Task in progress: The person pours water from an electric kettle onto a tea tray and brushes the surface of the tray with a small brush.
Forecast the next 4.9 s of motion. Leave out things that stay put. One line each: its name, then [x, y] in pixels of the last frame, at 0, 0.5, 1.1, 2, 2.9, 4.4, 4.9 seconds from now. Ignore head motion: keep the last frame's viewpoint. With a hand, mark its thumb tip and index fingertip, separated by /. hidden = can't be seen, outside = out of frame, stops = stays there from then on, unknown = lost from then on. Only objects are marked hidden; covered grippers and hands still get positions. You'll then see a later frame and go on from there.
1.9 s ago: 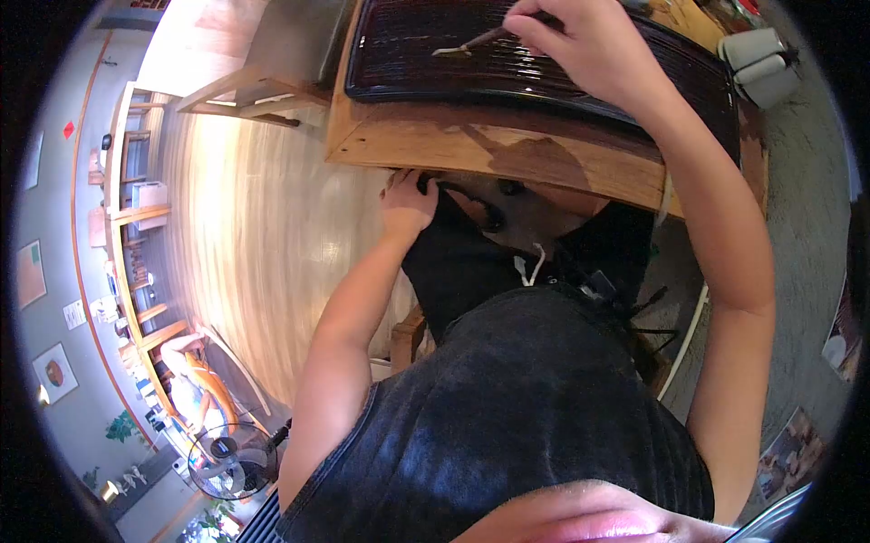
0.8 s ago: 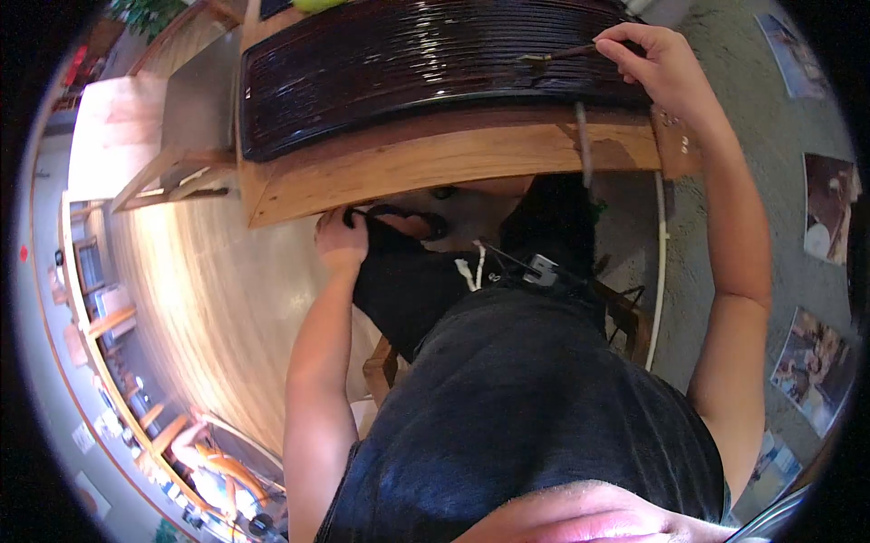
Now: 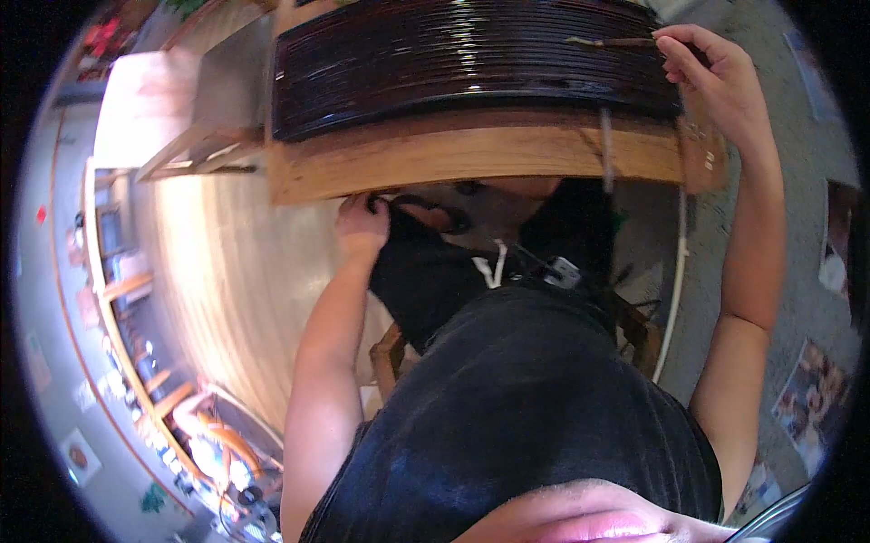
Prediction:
small wooden-handled tea brush: [620, 42] [288, 96] [419, 57] [697, 79] [298, 92] [561, 11] [296, 74]
right hand: [661, 46]/[655, 39] [302, 76]/[313, 69] [443, 41]/[450, 35] [717, 77]/[717, 70] [309, 73]/[323, 68] outside [304, 57]/[319, 51]

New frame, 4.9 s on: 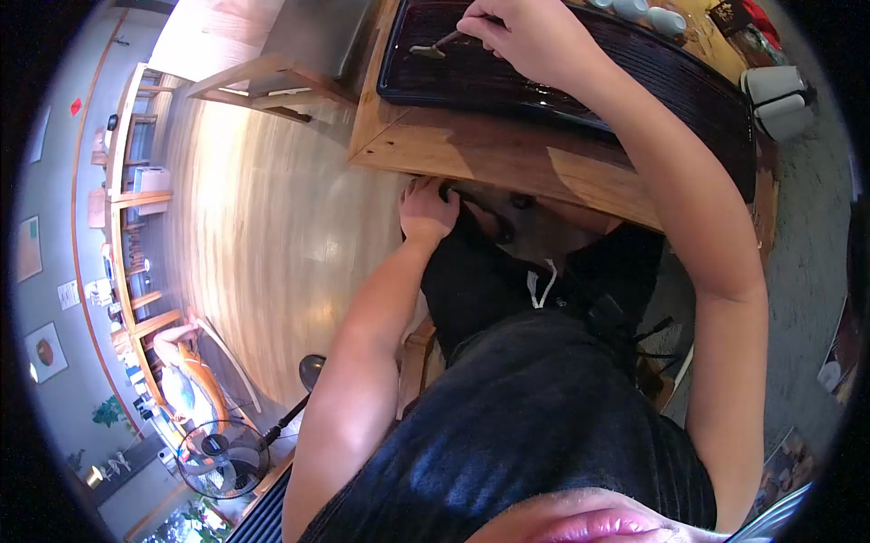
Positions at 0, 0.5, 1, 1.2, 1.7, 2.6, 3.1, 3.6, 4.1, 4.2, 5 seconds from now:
small wooden-handled tea brush: [450, 38] [535, 52] [736, 143] [762, 166] [738, 117] [507, 29] [706, 108] [764, 158] [739, 124] [734, 127] [552, 29]
right hand: [468, 25]/[480, 26] [568, 47]/[571, 44] [764, 153]/[762, 149] [788, 179]/[786, 175] [772, 132]/[767, 127] [536, 14]/[542, 17] [741, 118]/[738, 119] [791, 174]/[788, 171] [771, 143]/[768, 135] [766, 144]/[763, 138] [597, 25]/[597, 23]

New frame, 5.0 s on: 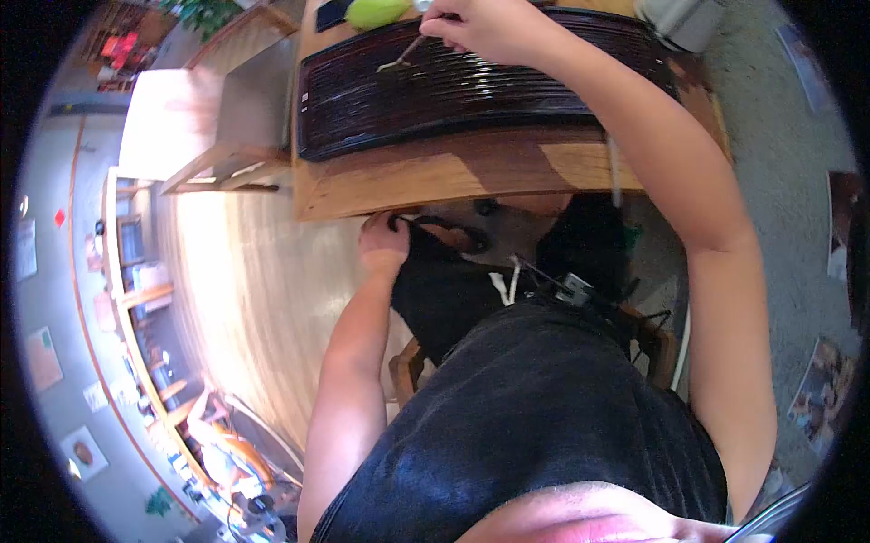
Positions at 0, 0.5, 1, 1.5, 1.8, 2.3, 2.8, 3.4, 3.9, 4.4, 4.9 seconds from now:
small wooden-handled tea brush: [413, 46] [400, 55] [612, 43] [677, 64] [673, 72] [667, 87] [640, 99] stops
right hand: [433, 27]/[438, 24] [417, 36]/[426, 34] [642, 33]/[643, 35] [710, 62]/[708, 62] [727, 65]/[723, 59] [698, 118]/[697, 100] [680, 154]/[710, 132] [615, 189]/[605, 194] [605, 181]/[599, 184] [606, 181]/[599, 181] [605, 189]/[599, 187]

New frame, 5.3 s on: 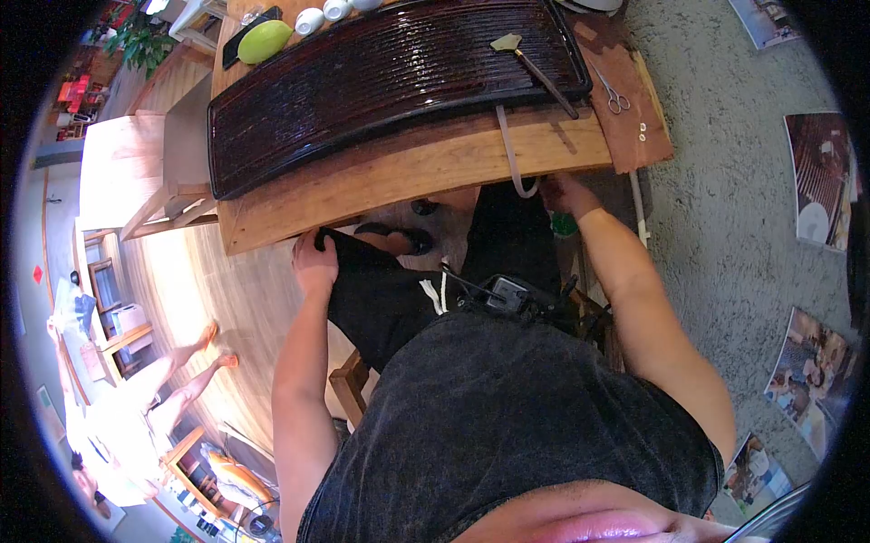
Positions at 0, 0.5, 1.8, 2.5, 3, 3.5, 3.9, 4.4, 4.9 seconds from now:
small wooden-handled tea brush: [538, 75] [538, 75] [557, 54] [617, 18] [616, 21] [552, 18] [587, 5] stops
right hand: [549, 162]/[543, 172] [546, 191]/[552, 200] [589, 76]/[587, 54] [652, 38]/[651, 27] [652, 39]/[651, 29] [597, 17]/[592, 11] [630, 8]/[623, 2] [627, 10]/[619, 5] [626, 9]/[614, 3]

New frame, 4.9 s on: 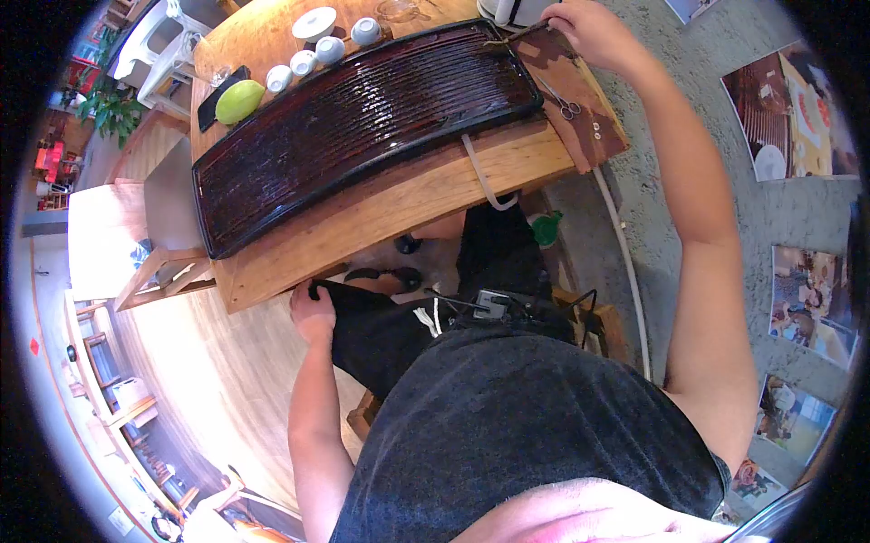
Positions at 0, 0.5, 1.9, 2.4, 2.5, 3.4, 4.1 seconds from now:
small wooden-handled tea brush: [523, 33] [528, 47] [531, 56] [524, 38] [530, 49] [516, 80] [491, 86]
right hand: [556, 25]/[545, 21] [554, 37]/[549, 28] [564, 52]/[555, 44] [547, 40]/[547, 37] [556, 53]/[560, 51] [564, 73]/[553, 61] [534, 75]/[513, 66]

